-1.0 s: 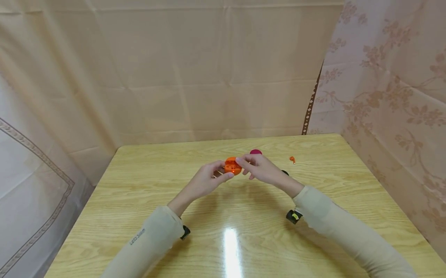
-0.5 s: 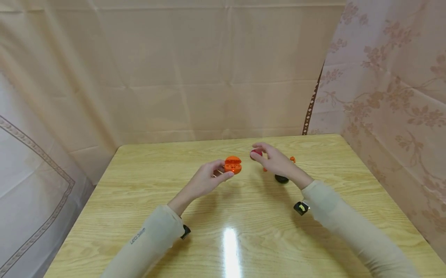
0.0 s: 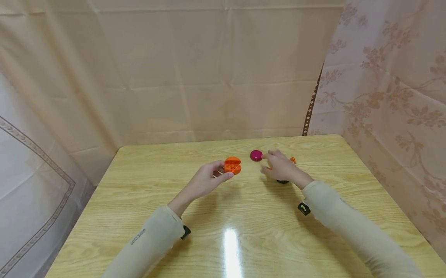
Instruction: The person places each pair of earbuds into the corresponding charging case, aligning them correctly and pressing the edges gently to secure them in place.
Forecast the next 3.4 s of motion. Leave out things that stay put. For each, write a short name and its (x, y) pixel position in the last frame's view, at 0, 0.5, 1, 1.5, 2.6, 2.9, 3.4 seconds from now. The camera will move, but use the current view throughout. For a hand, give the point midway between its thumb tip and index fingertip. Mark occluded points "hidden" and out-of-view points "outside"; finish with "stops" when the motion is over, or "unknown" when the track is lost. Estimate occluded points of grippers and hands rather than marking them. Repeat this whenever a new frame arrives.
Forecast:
orange earbud: (267, 168) (267, 168) (265, 171) (265, 171) (264, 171) (257, 173) (247, 173)
right hand: (262, 163) (262, 170) (263, 172) (264, 173) (261, 174) (257, 174) (247, 175)

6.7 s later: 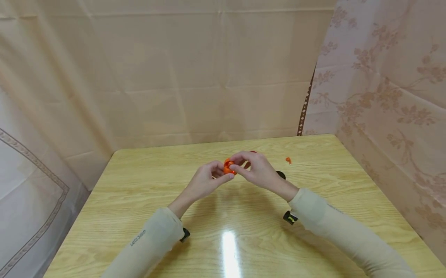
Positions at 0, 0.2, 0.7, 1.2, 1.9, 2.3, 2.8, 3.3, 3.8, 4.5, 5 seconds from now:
right hand: (231, 166) (230, 166) (230, 166) (229, 167) (230, 168) (229, 168) (231, 168) (231, 169) (231, 169) (241, 160) (263, 147)

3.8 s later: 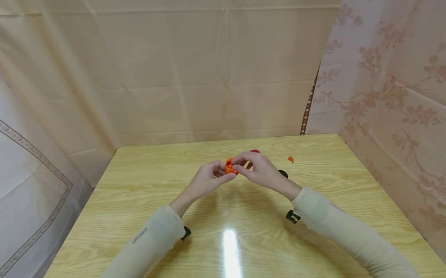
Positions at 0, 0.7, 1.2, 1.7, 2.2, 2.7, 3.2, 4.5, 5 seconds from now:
right hand: (233, 167) (243, 158) (265, 146) (281, 148) (285, 155) (285, 162) (287, 161) (289, 157) (282, 154)

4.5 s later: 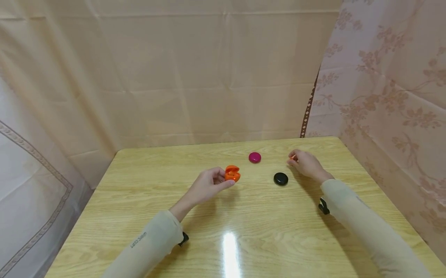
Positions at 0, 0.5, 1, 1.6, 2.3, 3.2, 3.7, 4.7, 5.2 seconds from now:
orange earbud: (293, 158) (288, 156) (270, 155) (254, 160) (249, 164) (241, 165) stops
right hand: (289, 160) (283, 157) (268, 156) (254, 162) (247, 166) (240, 167) stops

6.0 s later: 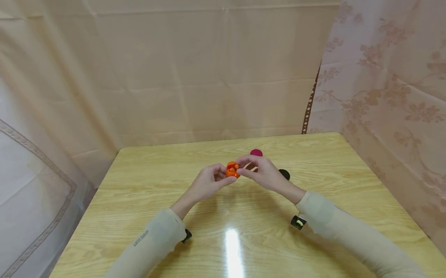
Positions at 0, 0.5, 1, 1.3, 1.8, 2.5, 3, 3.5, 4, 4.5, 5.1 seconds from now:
right hand: (237, 168) (240, 166) (240, 166) (240, 166) (240, 166) (242, 166) (241, 167) (242, 165) (244, 156) (241, 162) (242, 164)

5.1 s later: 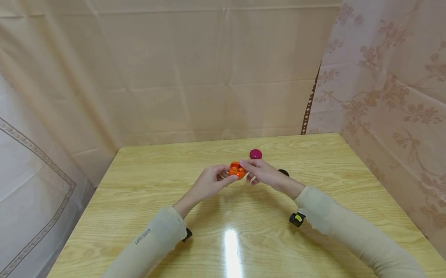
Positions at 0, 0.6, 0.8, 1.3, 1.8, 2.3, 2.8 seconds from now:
left hand: (237, 177) (237, 177) (236, 178) (235, 180) (237, 177) (238, 177) (247, 178)
right hand: (239, 166) (239, 166) (239, 166) (240, 169) (240, 168) (241, 170) (250, 170)

